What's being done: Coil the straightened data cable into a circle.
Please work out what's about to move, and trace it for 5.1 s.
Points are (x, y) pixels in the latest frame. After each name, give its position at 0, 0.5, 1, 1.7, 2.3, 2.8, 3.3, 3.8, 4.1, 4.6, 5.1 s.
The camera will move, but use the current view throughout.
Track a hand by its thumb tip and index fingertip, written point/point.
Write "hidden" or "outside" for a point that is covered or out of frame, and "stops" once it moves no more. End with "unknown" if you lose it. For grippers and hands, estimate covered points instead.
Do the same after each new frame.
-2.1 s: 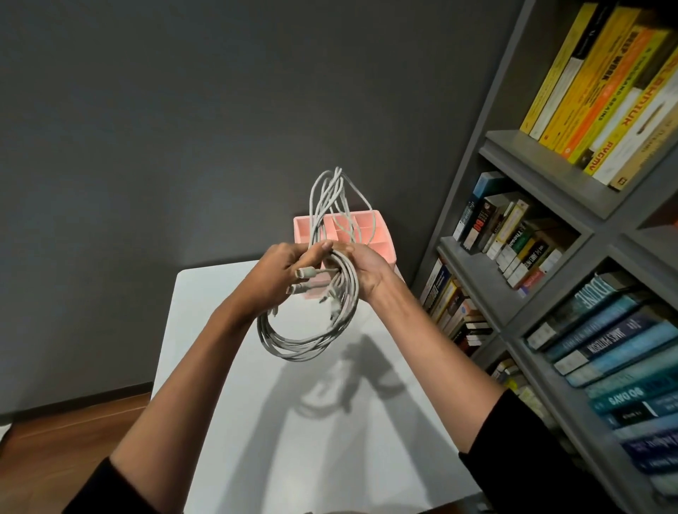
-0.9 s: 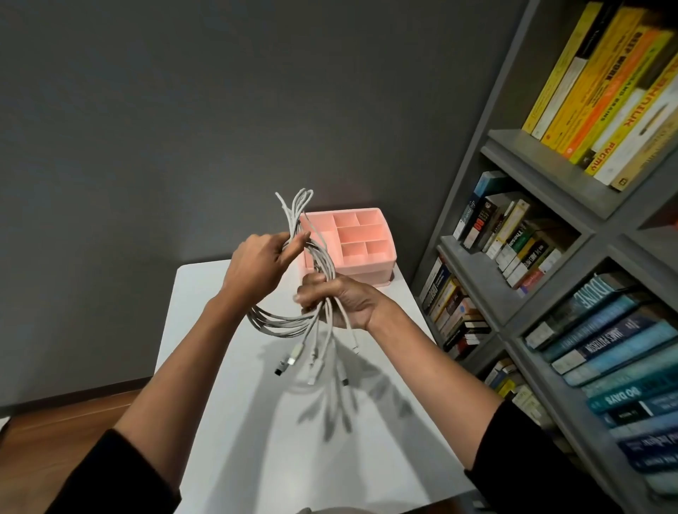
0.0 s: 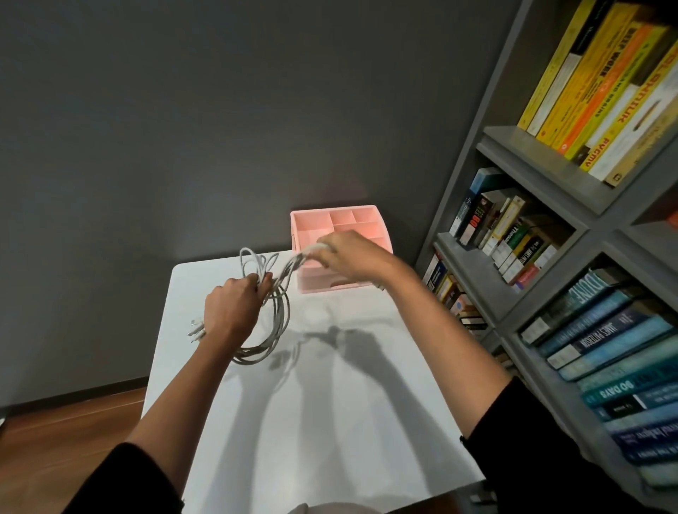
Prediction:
bundle of light grey data cables: (272, 299) (254, 294) (277, 300) (321, 316) (316, 310) (317, 303) (313, 302) (313, 301) (320, 304) (315, 299) (284, 286)
left hand: (268, 272)/(249, 294) (221, 259)/(209, 293) (250, 244)/(242, 284) (319, 252)/(298, 282) (309, 243)/(288, 274) (309, 237)/(287, 268) (312, 245)/(292, 268) (307, 238)/(305, 232) (315, 242)/(311, 239) (306, 235)/(297, 234) (285, 220)/(273, 222)
right hand: (307, 249)/(321, 269) (375, 271)/(377, 287) (358, 334)/(350, 321) (308, 234)/(299, 228) (323, 274)/(288, 225) (308, 253)/(290, 244) (304, 252)/(293, 257) (296, 268)/(287, 256) (306, 270)/(294, 258) (293, 281)/(288, 249) (278, 281)/(308, 243)

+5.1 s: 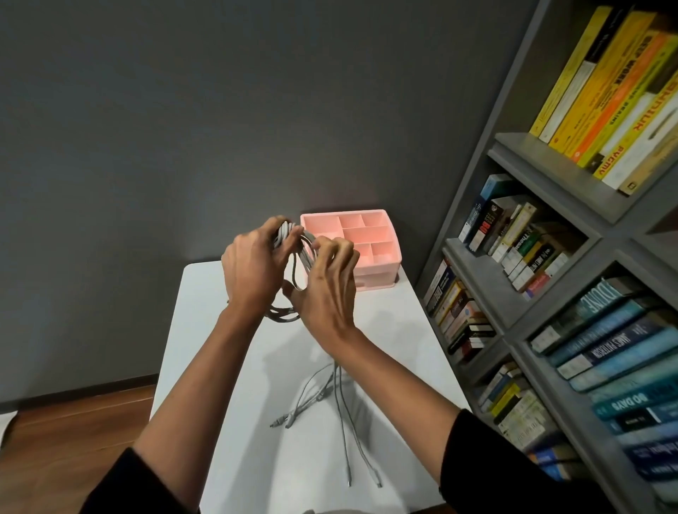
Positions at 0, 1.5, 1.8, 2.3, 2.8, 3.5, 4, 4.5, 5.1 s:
bundle of light grey data cables: (295, 288) (308, 295) (312, 296) (306, 304) (315, 317) (321, 316) (318, 323) (322, 325) (318, 320)
left hand: (298, 223)/(285, 225) (290, 228)/(279, 231) (292, 231)/(283, 234) (288, 243)/(284, 251) (300, 261)/(301, 259) (316, 276)/(301, 259) (314, 282)/(296, 266) (322, 280)/(305, 271) (315, 268)/(302, 267)
right hand: (288, 283)/(319, 247) (293, 258)/(293, 275) (298, 259)/(302, 270) (300, 267)/(312, 263) (319, 267)/(322, 274) (339, 264)/(335, 281) (315, 250)/(339, 283) (320, 251)/(331, 282) (309, 243)/(318, 287)

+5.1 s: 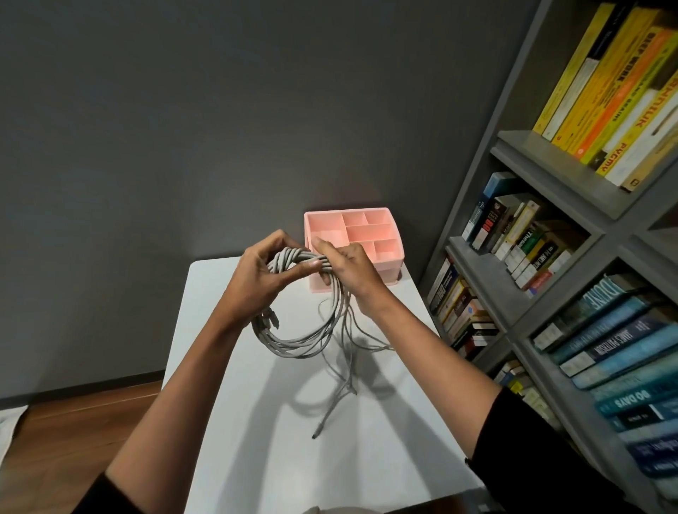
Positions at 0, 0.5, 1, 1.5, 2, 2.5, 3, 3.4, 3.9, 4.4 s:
bundle of light grey data cables: (321, 313) (328, 307) (330, 309) (334, 322) (329, 335) (333, 331) (332, 292) (330, 285) stops
left hand: (318, 261)/(305, 260) (310, 236)/(299, 272) (296, 242)/(308, 287) (319, 221)/(327, 286) (348, 289)/(320, 300) (345, 280)/(325, 296) (324, 234)/(306, 266) (311, 240)/(300, 263) (332, 259)/(319, 282) (323, 254)/(312, 272)
right hand: (312, 237)/(320, 281) (339, 219)/(336, 255) (333, 235)/(338, 250) (323, 228)/(335, 267) (332, 215)/(326, 272) (332, 215)/(339, 268) (343, 297)/(364, 303) (367, 299)/(380, 314) (340, 253)/(344, 253) (309, 249)/(318, 265)

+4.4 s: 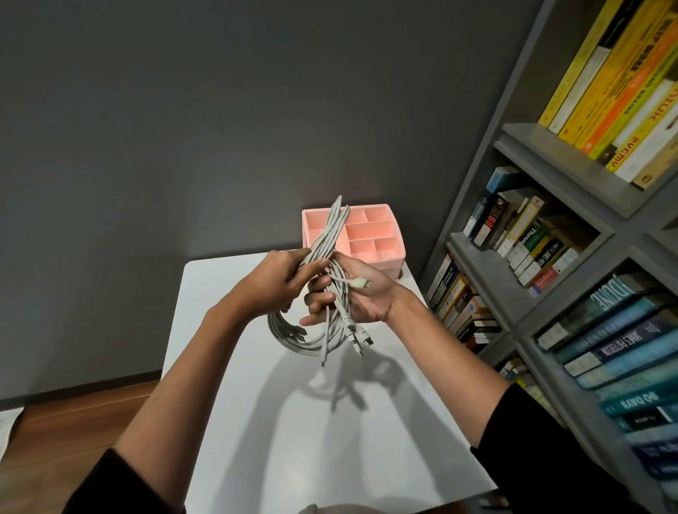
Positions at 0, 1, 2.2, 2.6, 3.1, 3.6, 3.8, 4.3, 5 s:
bundle of light grey data cables: (326, 288) (302, 278) (280, 291) (283, 296) (295, 302) (307, 305) (309, 308) (320, 311) (320, 308)
left hand: (323, 259)/(312, 278) (299, 255)/(278, 269) (267, 272)/(251, 297) (262, 267)/(247, 295) (276, 261)/(264, 288) (310, 254)/(305, 280) (314, 254)/(305, 284) (312, 259)/(302, 277) (304, 256)/(292, 273)
right hand: (308, 254)/(317, 271) (308, 302)/(307, 306) (333, 219)/(334, 236) (397, 262)/(391, 273) (386, 317)/(381, 306) (313, 262)/(300, 233) (317, 264)/(300, 234) (307, 266)/(303, 271) (309, 283)/(300, 270)

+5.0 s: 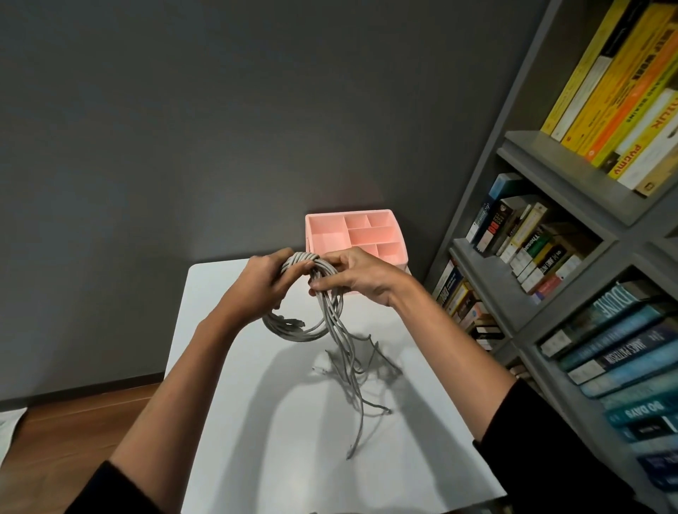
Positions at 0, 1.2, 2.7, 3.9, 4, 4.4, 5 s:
bundle of light grey data cables: (322, 312) (297, 304) (311, 313) (288, 316) (289, 318) (290, 335) (315, 328)
left hand: (307, 260)/(295, 277) (298, 252)/(289, 265) (308, 255)/(298, 264) (289, 267)/(291, 274) (292, 269)/(292, 276) (290, 289)/(290, 295) (314, 275)/(313, 290)
right hand: (312, 286)/(303, 274) (304, 283)/(312, 278) (317, 305)/(310, 297) (299, 284)/(309, 283) (302, 284)/(311, 285) (295, 320)/(304, 301) (324, 255)/(339, 279)

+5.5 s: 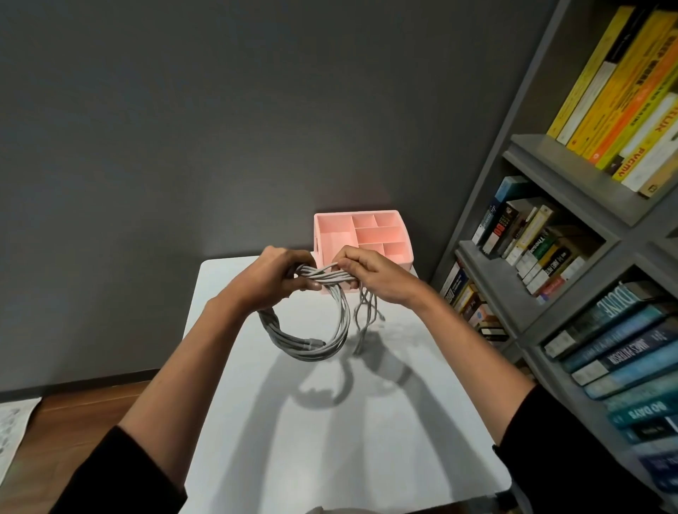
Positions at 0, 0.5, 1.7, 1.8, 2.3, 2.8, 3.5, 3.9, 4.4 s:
bundle of light grey data cables: (318, 313) (323, 322) (325, 336) (326, 334) (326, 307) (340, 309) (339, 297) (349, 302) (347, 291)
left hand: (322, 286)/(311, 279) (334, 291)/(324, 287) (340, 285)/(320, 316) (341, 284)/(323, 311) (319, 255)/(305, 283) (344, 270)/(324, 298) (337, 266)/(318, 288) (350, 270)/(341, 288) (338, 257)/(327, 275)
right hand: (338, 260)/(336, 274) (332, 255)/(352, 285) (322, 262)/(321, 296) (324, 253)/(327, 303) (340, 295)/(355, 299) (373, 266)/(380, 269) (365, 259)/(381, 270) (343, 271)/(340, 274) (344, 246)/(347, 277)

